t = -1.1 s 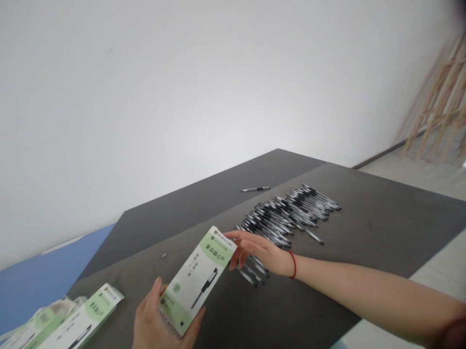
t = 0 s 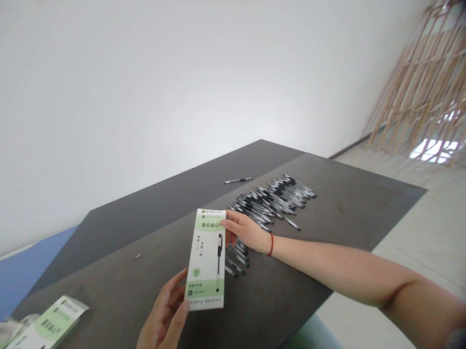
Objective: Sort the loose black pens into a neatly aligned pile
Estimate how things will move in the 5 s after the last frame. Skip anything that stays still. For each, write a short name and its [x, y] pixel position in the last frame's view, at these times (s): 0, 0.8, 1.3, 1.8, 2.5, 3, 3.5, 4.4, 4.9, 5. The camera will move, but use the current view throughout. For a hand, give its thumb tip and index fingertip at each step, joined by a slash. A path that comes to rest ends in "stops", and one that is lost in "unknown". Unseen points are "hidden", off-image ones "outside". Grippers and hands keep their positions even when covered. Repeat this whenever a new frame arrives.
green and white pen box: [208, 259] [176, 269] [147, 283] [137, 296] stops
bunch of black pens: hidden hidden hidden [202, 256] [187, 281] [190, 282] [194, 280] [190, 282] [195, 281] [196, 281]
left hand: [184, 295]/[185, 271] [178, 281]/[174, 248] [157, 285]/[160, 255] [204, 258]/[208, 255] [192, 253]/[192, 262] [192, 250]/[195, 261] [200, 255]/[199, 259] [194, 250]/[196, 267] [204, 253]/[205, 260] [207, 255]/[208, 258]
right hand: [218, 222]/[214, 224] [218, 252]/[217, 247] [218, 264]/[221, 256] [216, 265]/[221, 263] [225, 254]/[230, 252] [219, 255]/[226, 253] [226, 250]/[232, 250] [234, 241]/[236, 240] [219, 259]/[222, 255] [214, 269]/[216, 262]

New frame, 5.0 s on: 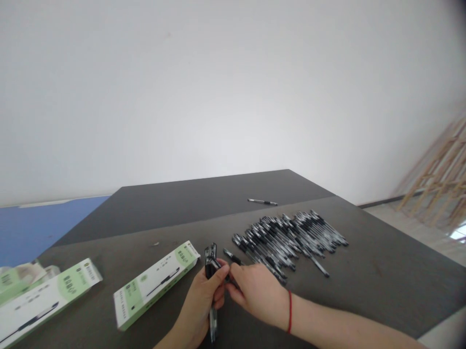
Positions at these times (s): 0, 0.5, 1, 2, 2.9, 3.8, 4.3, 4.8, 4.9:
bunch of black pens: [212, 291] [207, 289] [215, 292] [212, 290] [219, 282] [210, 270] [217, 279] stops
black pen: [238, 262] [241, 260] [231, 294] hidden hidden hidden hidden hidden hidden
black pen: hidden hidden hidden hidden hidden [250, 249] [236, 260] hidden hidden
left hand: [229, 266]/[226, 271] [218, 257]/[213, 273] [229, 265]/[226, 275] [226, 266]/[222, 269] [226, 263]/[224, 257] [220, 249]/[219, 260] [228, 255]/[225, 262] [225, 254]/[220, 257] [225, 254]/[220, 257]
right hand: [230, 285]/[231, 278] [247, 266]/[251, 266] [228, 289]/[233, 290] [244, 264]/[247, 264] [223, 295]/[222, 273] [246, 257]/[251, 250] [239, 264]/[243, 267] [248, 258]/[252, 255] [251, 258]/[255, 254]

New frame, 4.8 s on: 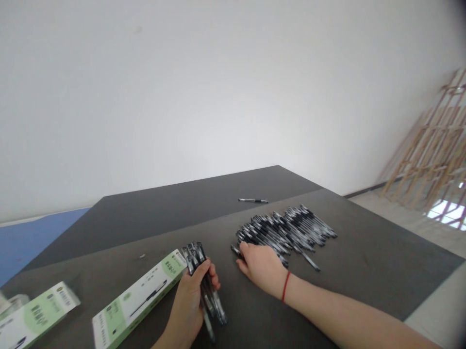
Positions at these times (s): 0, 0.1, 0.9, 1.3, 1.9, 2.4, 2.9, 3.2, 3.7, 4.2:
bunch of black pens: [205, 288] [205, 288] [216, 293] [209, 293] [212, 292] [216, 292] [213, 292] stops
black pen: [244, 258] [244, 258] [231, 295] hidden hidden hidden hidden hidden hidden hidden
left hand: [215, 260]/[210, 264] [215, 260]/[210, 264] [226, 265]/[221, 268] [219, 263]/[217, 265] [220, 268]/[214, 260] [227, 266]/[223, 259] [224, 267]/[220, 261] [223, 269]/[220, 263] [222, 270]/[219, 264] [221, 265]/[218, 266]
right hand: [240, 261]/[244, 257] [243, 260]/[247, 255] [226, 278]/[233, 282] [244, 255]/[247, 250] [254, 249]/[251, 251] [234, 258]/[237, 262] [251, 251]/[254, 247] [254, 253]/[257, 251] [245, 248]/[245, 248] [225, 298]/[216, 297]

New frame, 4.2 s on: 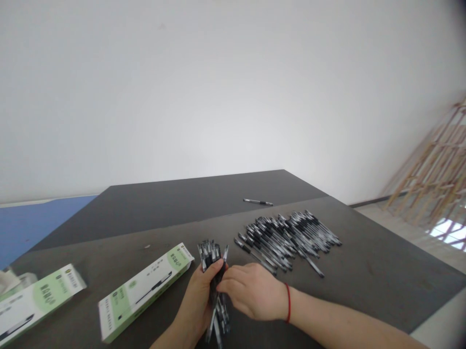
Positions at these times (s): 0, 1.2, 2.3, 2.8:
bunch of black pens: [216, 290] [217, 292] [218, 289] [222, 277]
left hand: [226, 261]/[223, 262] [227, 264]/[222, 261] [223, 258]/[219, 258] [231, 255]/[224, 246]
right hand: [229, 295]/[220, 293] [235, 263]/[240, 269] [227, 279]/[233, 282] [222, 287]/[217, 269]

